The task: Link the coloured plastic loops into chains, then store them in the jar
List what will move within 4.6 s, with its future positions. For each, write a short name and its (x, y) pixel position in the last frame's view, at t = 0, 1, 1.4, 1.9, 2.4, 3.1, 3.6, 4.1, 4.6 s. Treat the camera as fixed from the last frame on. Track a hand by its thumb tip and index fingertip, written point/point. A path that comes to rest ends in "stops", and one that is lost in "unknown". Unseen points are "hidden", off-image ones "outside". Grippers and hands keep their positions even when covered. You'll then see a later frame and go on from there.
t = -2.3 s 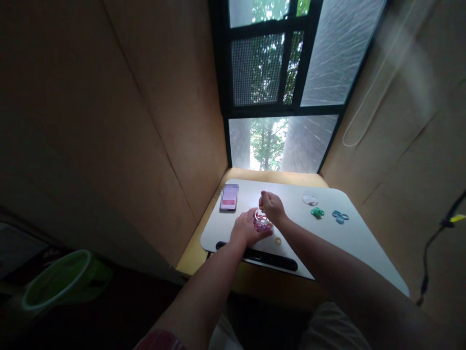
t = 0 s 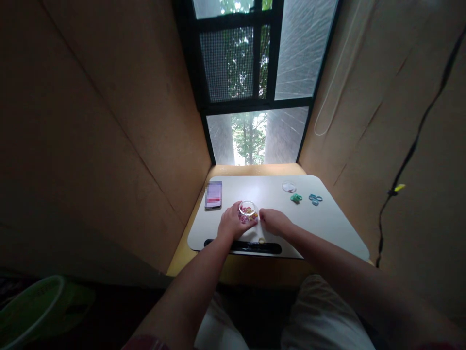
green plastic loop chain: (296, 198) (296, 198) (296, 198) hidden hidden hidden hidden (244, 216) (238, 211)
single yellow plastic loop: (261, 240) (254, 212) (252, 201) hidden hidden hidden hidden hidden hidden
right hand: (260, 219)/(261, 219) (262, 231)/(262, 234) (253, 198)/(251, 199) (286, 197)/(292, 193) (282, 198)/(287, 204) (236, 200)/(243, 205) (236, 206)/(241, 211) (237, 205)/(242, 209) (239, 204)/(241, 207)

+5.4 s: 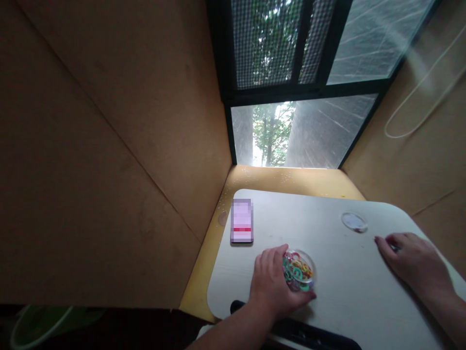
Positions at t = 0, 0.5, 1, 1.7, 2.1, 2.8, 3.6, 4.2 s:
blue plastic loop chain: (396, 247) (408, 257) (424, 270) (316, 264) (303, 274) hidden hidden hidden
single blue plastic loop: hidden hidden hidden (442, 295) (442, 295) (442, 295) (328, 272) hidden
left hand: (314, 300)/(288, 248) (313, 299)/(288, 248) (312, 296)/(287, 248) (313, 290)/(287, 246) (313, 291)/(287, 249) (312, 294)/(287, 248) (313, 292)/(288, 248) (308, 287)/(287, 248)
right hand: (377, 239)/(384, 248) (380, 235)/(390, 256) outside/(457, 264) (336, 218)/(329, 249) (295, 236)/(308, 260) (380, 260)/(395, 258) (321, 261)/(321, 267) (337, 229)/(339, 213)

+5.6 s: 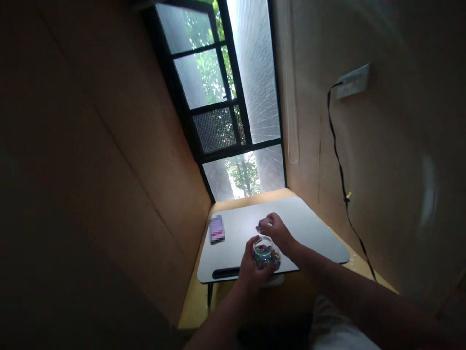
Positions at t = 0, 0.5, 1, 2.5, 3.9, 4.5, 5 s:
small clear jar: (266, 256) (266, 253) (272, 265) (258, 236) (258, 227) (259, 221) (263, 223)
round clear jar lid: (264, 226) (267, 243) (272, 251) (261, 226) (258, 217) stops
left hand: (276, 267)/(259, 238) (278, 268)/(264, 241) (272, 286)/(275, 245) (271, 259)/(255, 213) (266, 240)/(251, 208) (269, 234)/(252, 207) (239, 233)/(230, 221)
right hand: (259, 223)/(266, 220) (264, 251)/(262, 238) (269, 262)/(253, 245) (262, 242)/(261, 224) (267, 227)/(253, 215) (260, 221)/(261, 216) (260, 221)/(264, 217)

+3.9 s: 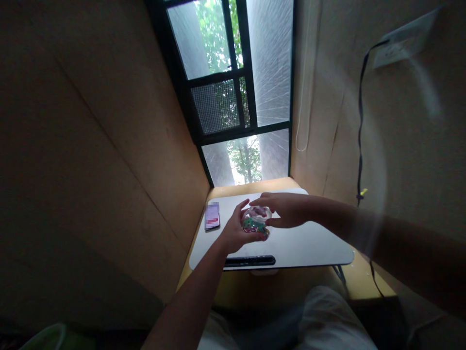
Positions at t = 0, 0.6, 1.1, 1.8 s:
small clear jar: (256, 223) (257, 215) (261, 215) (258, 202)
round clear jar lid: (258, 213) (258, 207) (260, 208) (257, 197)
left hand: (264, 238)/(250, 200) (268, 230)/(251, 199) (235, 223)/(226, 211) (220, 225)/(205, 216)
right hand: (266, 224)/(251, 209) (258, 216)/(261, 210) (259, 212)/(264, 209) (254, 199)/(260, 193)

